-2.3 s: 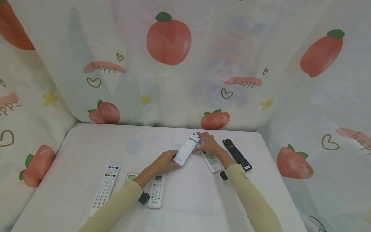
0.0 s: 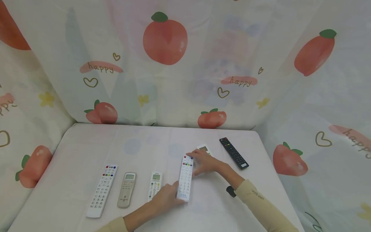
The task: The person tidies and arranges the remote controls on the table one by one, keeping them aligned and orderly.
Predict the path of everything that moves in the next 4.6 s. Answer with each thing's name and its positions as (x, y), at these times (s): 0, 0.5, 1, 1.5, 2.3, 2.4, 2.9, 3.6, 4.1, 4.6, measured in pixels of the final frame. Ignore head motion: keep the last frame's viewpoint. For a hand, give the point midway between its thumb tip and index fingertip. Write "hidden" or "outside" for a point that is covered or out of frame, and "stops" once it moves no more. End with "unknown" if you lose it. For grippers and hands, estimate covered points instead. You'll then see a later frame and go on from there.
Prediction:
long white TV remote: (185, 178) (185, 182) (183, 184) stops
left hand: (189, 193) (190, 197) (187, 200) (186, 203) (185, 205) (185, 205) (185, 191) (192, 172) (199, 161) (202, 154)
right hand: (195, 164) (194, 168) (191, 169) (190, 170) (190, 171) (190, 171) (192, 170) (200, 167) (209, 165) (217, 166)

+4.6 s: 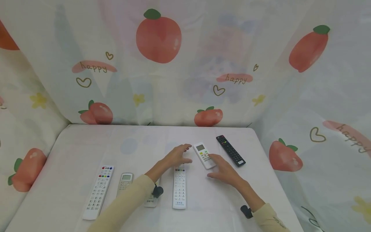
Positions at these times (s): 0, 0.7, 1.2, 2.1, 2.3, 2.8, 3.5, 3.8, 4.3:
white air conditioner remote with yellow and green buttons: (204, 156) (204, 156) (205, 156) (205, 159) (206, 159) (207, 160) (210, 169) (210, 172) (211, 178)
left hand: (199, 153) (202, 150) (205, 150) (206, 152) (207, 152) (208, 153) (212, 160) (213, 164) (214, 169)
right hand: (214, 164) (218, 164) (217, 163) (216, 165) (216, 165) (217, 167) (219, 176) (220, 181) (220, 186)

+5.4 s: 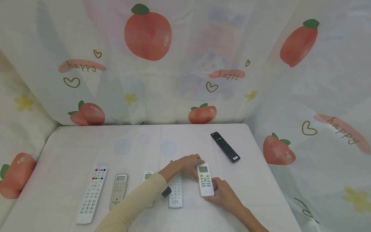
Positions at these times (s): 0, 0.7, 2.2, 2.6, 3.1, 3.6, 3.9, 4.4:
left hand: (208, 170) (209, 171) (223, 152) (230, 153) (230, 152) (230, 152) (231, 154) (236, 154)
right hand: (215, 189) (215, 190) (240, 159) (242, 148) (239, 149) (238, 151) (237, 152) (242, 154)

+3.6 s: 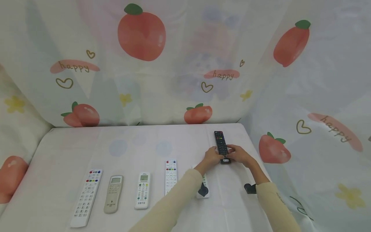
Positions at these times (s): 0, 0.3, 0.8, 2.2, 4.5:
black TV remote: (222, 147) (222, 148) (227, 149) (231, 169) (235, 179)
left hand: (226, 152) (227, 154) (232, 154) (238, 174) (240, 179)
right hand: (233, 151) (233, 152) (238, 153) (242, 173) (246, 183)

